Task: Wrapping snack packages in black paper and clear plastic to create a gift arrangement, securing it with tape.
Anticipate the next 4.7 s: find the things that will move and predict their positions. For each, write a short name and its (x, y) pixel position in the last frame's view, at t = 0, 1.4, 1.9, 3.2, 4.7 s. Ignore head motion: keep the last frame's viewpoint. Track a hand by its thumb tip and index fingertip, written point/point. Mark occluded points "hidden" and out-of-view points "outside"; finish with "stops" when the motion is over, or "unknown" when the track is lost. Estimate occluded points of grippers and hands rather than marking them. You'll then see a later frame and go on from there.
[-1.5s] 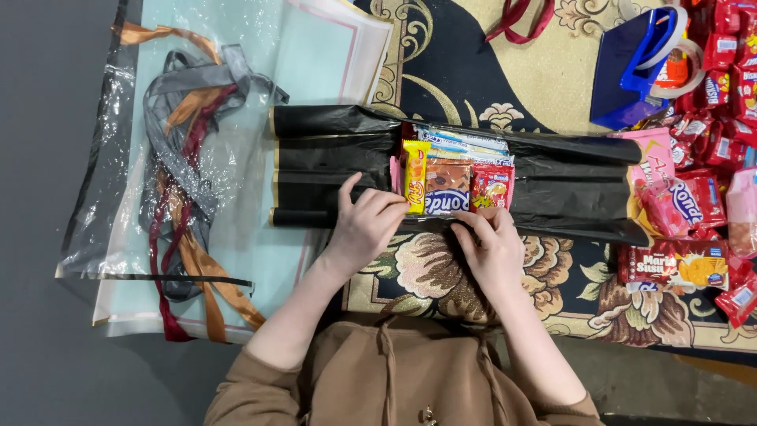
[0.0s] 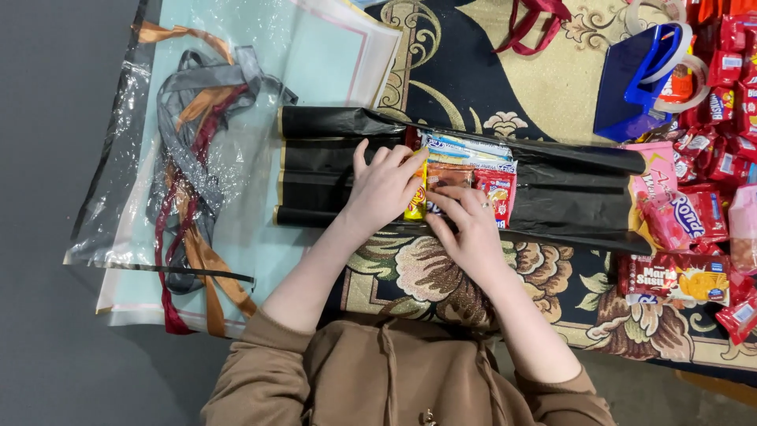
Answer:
left hand: (419, 180)/(424, 152) (418, 175)/(422, 154) (414, 171)/(417, 154) (420, 169)/(419, 164) (434, 197)/(426, 161)
right hand: (426, 215)/(424, 196) (426, 154)/(435, 142) (434, 153)/(434, 148) (679, 107)/(674, 100) (723, 135)/(718, 129)

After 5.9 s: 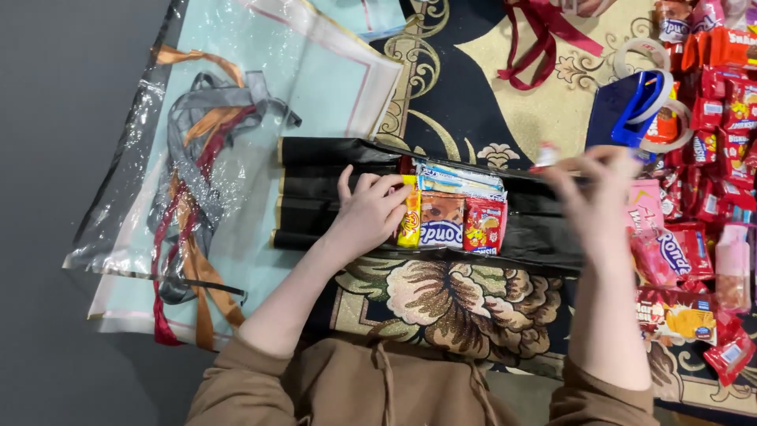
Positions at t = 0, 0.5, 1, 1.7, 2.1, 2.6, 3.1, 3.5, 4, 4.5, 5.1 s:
piece of clear tape: (568, 166) (415, 177) (428, 178) hidden hidden hidden hidden hidden hidden hidden hidden
piece of clear tape: hidden hidden hidden hidden hidden hidden (632, 161) (637, 156) (586, 149) (402, 162) hidden
left hand: (402, 206)/(409, 193) (398, 204)/(406, 188) (406, 206)/(414, 178) (410, 211)/(414, 180) stops
right hand: (549, 170)/(555, 174) (416, 178)/(422, 173) (437, 182)/(443, 175) (662, 167)/(659, 167) (656, 145)/(650, 157) (648, 138)/(656, 153) (632, 165)/(632, 172) (635, 163)/(633, 167) (596, 145)/(596, 145) (401, 164)/(400, 162) (404, 169)/(406, 162)

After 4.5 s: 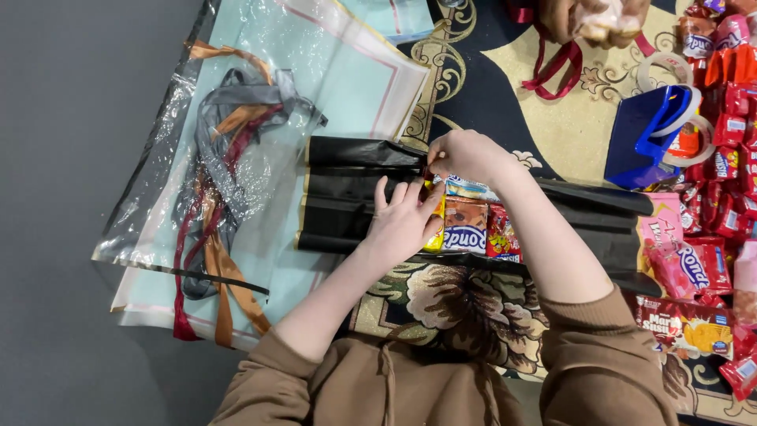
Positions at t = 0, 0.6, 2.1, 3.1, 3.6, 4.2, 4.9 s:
right hand: (430, 169)/(429, 167) (430, 174)/(432, 167) (428, 163)/(424, 162) (436, 174)/(435, 169) (449, 167)/(450, 169) (453, 172)/(451, 168) (459, 179)/(469, 184)

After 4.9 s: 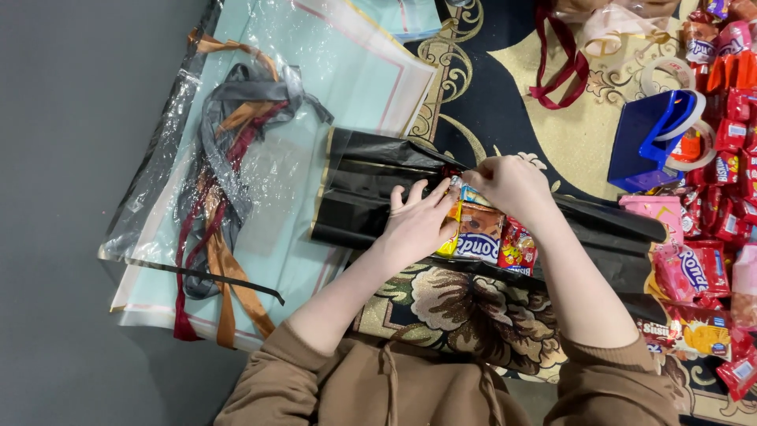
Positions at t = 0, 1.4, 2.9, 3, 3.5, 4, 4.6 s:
left hand: (453, 223)/(455, 190) (453, 203)/(459, 186) stops
right hand: (468, 180)/(476, 185) (473, 186)/(469, 167) (690, 164)/(694, 151) (707, 165)/(710, 155) (665, 156)/(670, 165) (678, 159)/(684, 173) (662, 186)/(659, 186)

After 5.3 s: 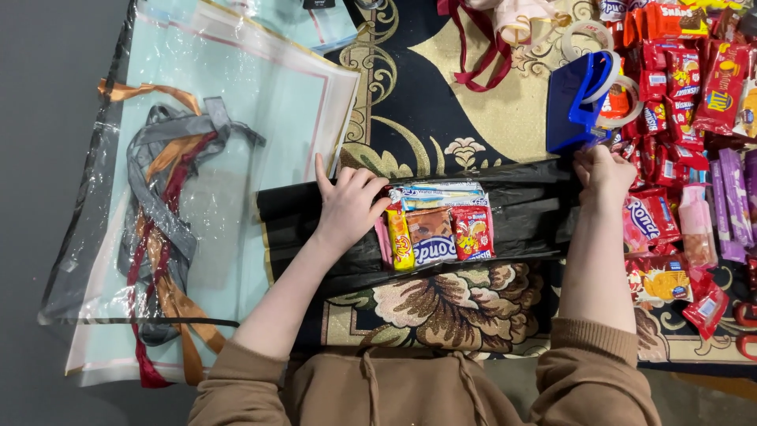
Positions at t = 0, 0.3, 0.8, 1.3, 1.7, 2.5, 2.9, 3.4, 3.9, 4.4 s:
piece of clear tape: (594, 141) (596, 139) (596, 138) (594, 143) (456, 179) (395, 194) (394, 196) (394, 196) (397, 198) hidden
right hand: (593, 150)/(595, 151) (592, 147)/(593, 149) (590, 149)/(594, 150) (586, 153)/(585, 156) (457, 169)/(458, 166) (396, 187)/(402, 185) (393, 194)/(399, 189) (398, 193)/(402, 191) (405, 195)/(404, 199) (403, 199)/(406, 199)

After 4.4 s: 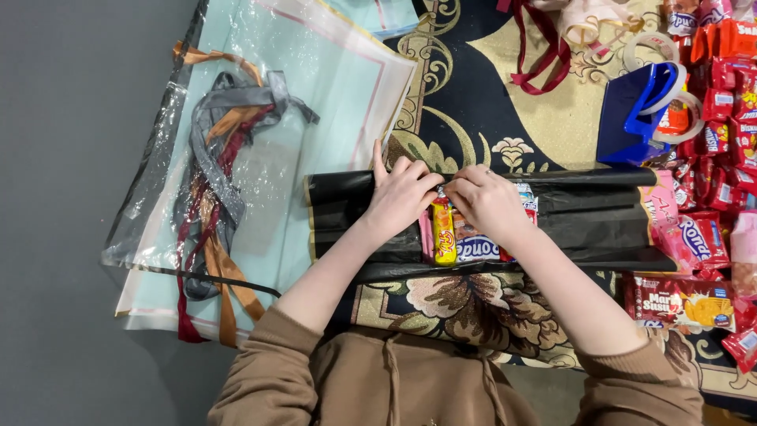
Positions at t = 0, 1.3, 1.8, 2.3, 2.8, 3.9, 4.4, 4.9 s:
piece of clear tape: hidden hidden hidden hidden hidden (651, 154) (643, 161) (487, 195)
left hand: (435, 193)/(438, 181) (425, 200)/(456, 164) (434, 197)/(440, 173) (433, 199)/(437, 175) (440, 197)/(436, 201) (443, 204)/(436, 202) (443, 204)/(435, 197) (438, 204)/(431, 179)
right hand: (451, 191)/(454, 192) (451, 204)/(450, 187) (448, 201)/(450, 201) (452, 187)/(449, 184) (667, 138)/(662, 129) (643, 168)/(639, 162) (630, 164)/(639, 169) (501, 174)/(504, 174)

